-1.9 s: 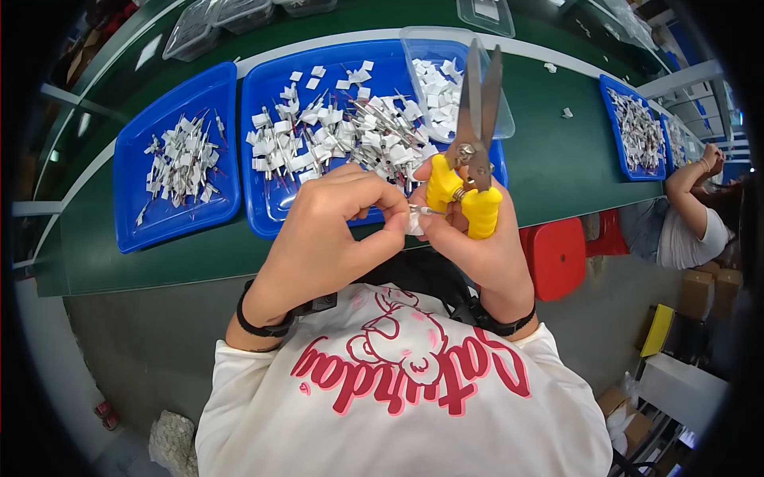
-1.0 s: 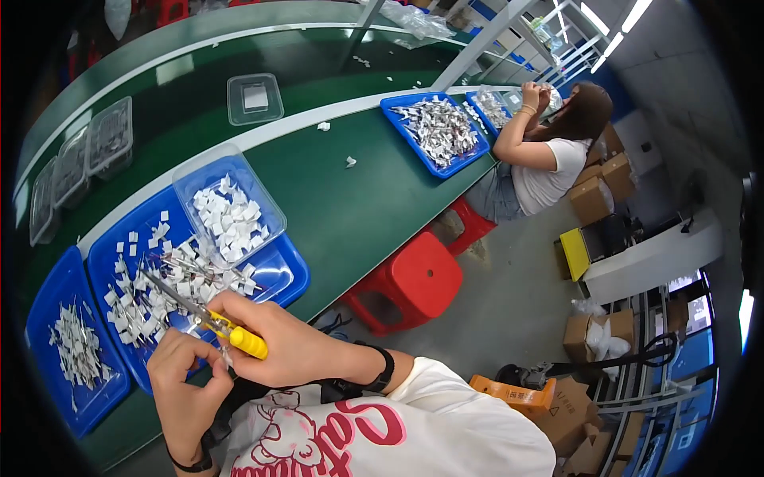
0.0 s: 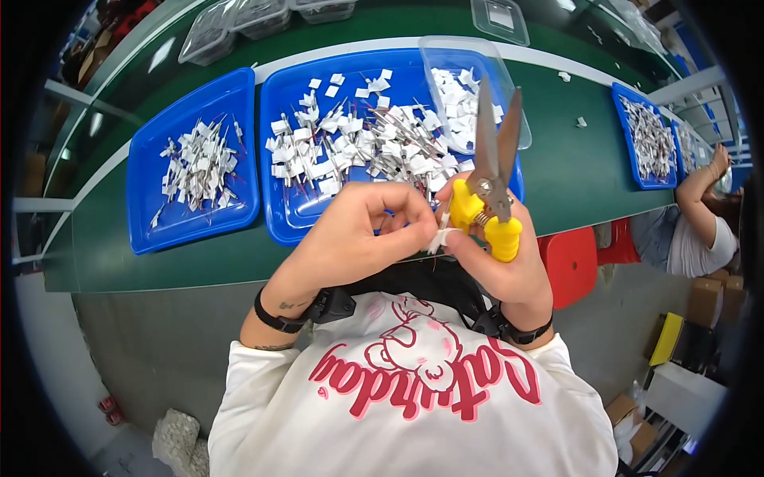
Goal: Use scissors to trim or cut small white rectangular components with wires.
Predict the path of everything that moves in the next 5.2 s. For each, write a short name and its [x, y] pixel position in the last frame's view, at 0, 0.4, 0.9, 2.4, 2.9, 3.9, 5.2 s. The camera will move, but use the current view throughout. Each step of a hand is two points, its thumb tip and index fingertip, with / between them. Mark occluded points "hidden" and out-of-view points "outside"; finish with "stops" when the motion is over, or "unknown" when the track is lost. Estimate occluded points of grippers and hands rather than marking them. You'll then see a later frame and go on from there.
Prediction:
yellow-handled scissors: [489, 191] [485, 181] [497, 173] [489, 190] [489, 187] [489, 176] [513, 186]
white tagged wire component: [439, 237] [430, 221] [439, 221] [491, 130] [487, 124] [486, 116] hidden
left hand: [431, 251]/[425, 233] [427, 242]/[422, 212] [438, 233]/[434, 221] [479, 147]/[474, 134] [483, 141]/[474, 128] [484, 133]/[475, 123] [195, 160]/[179, 150]
right hand: [448, 239]/[442, 196] [444, 225]/[452, 178] [451, 222]/[460, 175] [464, 239]/[469, 186] [464, 229]/[474, 186] [463, 213]/[472, 188] [494, 233]/[475, 188]

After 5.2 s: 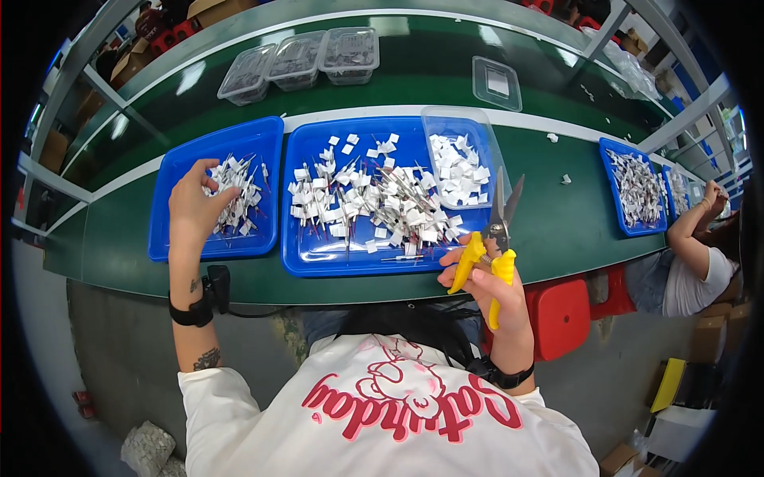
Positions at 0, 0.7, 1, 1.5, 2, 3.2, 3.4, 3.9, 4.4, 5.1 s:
yellow-handled scissors: [495, 236] [519, 235] [474, 218] [475, 211] [488, 216] [504, 219] [500, 220] [499, 228] [509, 222] [515, 221]
white tagged wire component: hidden [358, 230] [423, 240] [434, 241] [427, 246] [437, 246] [441, 248] [439, 262] [447, 241] [454, 255]
left hand: [229, 188]/[217, 176] [348, 234]/[346, 227] [409, 248]/[407, 239] [414, 251]/[411, 245] [437, 257]/[427, 241] [425, 248]/[423, 241] [427, 253]/[426, 247] [419, 265]/[420, 256] [432, 254]/[432, 238] [432, 255]/[444, 245]
right hand: [476, 275]/[463, 239] [483, 268]/[486, 233] [422, 258]/[438, 230] [429, 248]/[443, 218] [437, 247]/[451, 217] [458, 253]/[460, 217] [452, 254]/[459, 219] [442, 266]/[449, 226] [454, 253]/[467, 215] [457, 264]/[470, 225]

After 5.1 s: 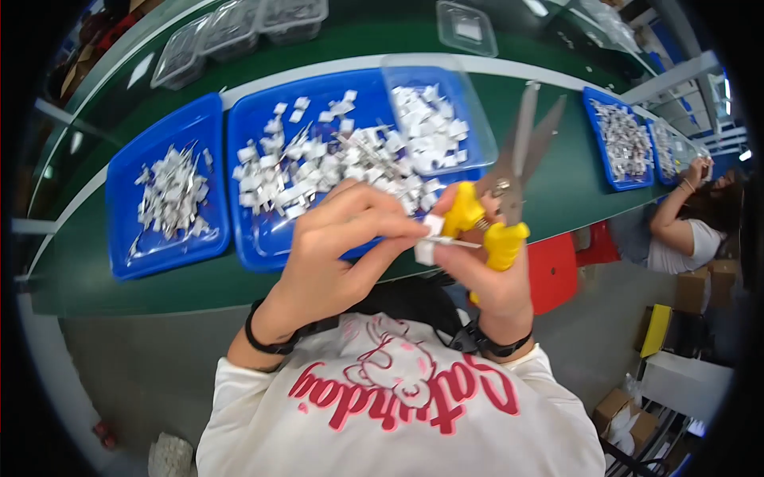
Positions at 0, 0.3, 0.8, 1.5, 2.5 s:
yellow-handled scissors: [503, 193] [446, 204] [450, 197] [496, 191] [473, 195]
white tagged wire component: [430, 240] [418, 241] [427, 229] [433, 215] [407, 239]
left hand: [404, 240]/[417, 229] [380, 244]/[387, 238] [386, 235]/[394, 226] [404, 237]/[412, 226] [391, 255]/[391, 247]
right hand: [434, 251]/[446, 200] [402, 257]/[403, 210] [414, 246]/[413, 203] [433, 234]/[447, 193] [417, 243]/[436, 199]

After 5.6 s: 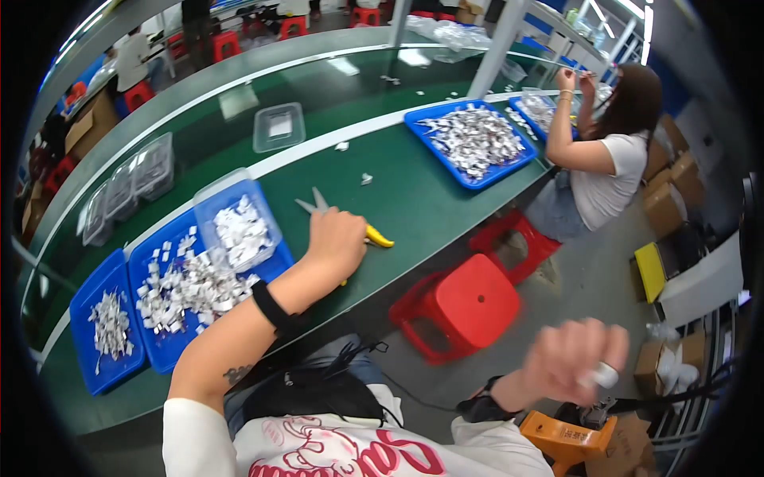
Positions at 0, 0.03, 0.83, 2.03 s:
white wireless earbud: [603, 376] [578, 362] [309, 364] [254, 380]
left hand: [354, 241]/[352, 239] [351, 242]/[349, 239] [304, 372]/[297, 346] [251, 372]/[244, 380]
right hand: [583, 397]/[602, 373] [569, 379]/[583, 351] [313, 374]/[295, 365] [292, 326]/[296, 324]

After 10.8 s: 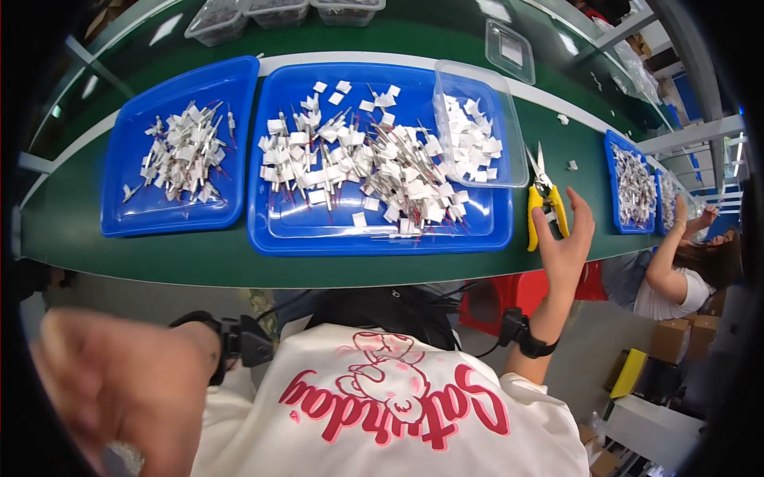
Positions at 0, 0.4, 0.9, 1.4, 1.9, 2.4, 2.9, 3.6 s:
yellow-handled scissors: [543, 191] [543, 191] [608, 224] [547, 229] [571, 248] [568, 221] [544, 222] [527, 220]
white tagged wire component: [550, 216] [550, 216] [550, 216] [554, 244] [593, 306] [541, 274] [521, 238] [476, 250]
right hand: [537, 213]/[568, 193] [526, 220]/[564, 179] [598, 235]/[593, 207] [528, 242]/[546, 228] [517, 278]/[527, 227] [519, 255]/[519, 195] [472, 240]/[506, 197] [470, 247]/[496, 191]

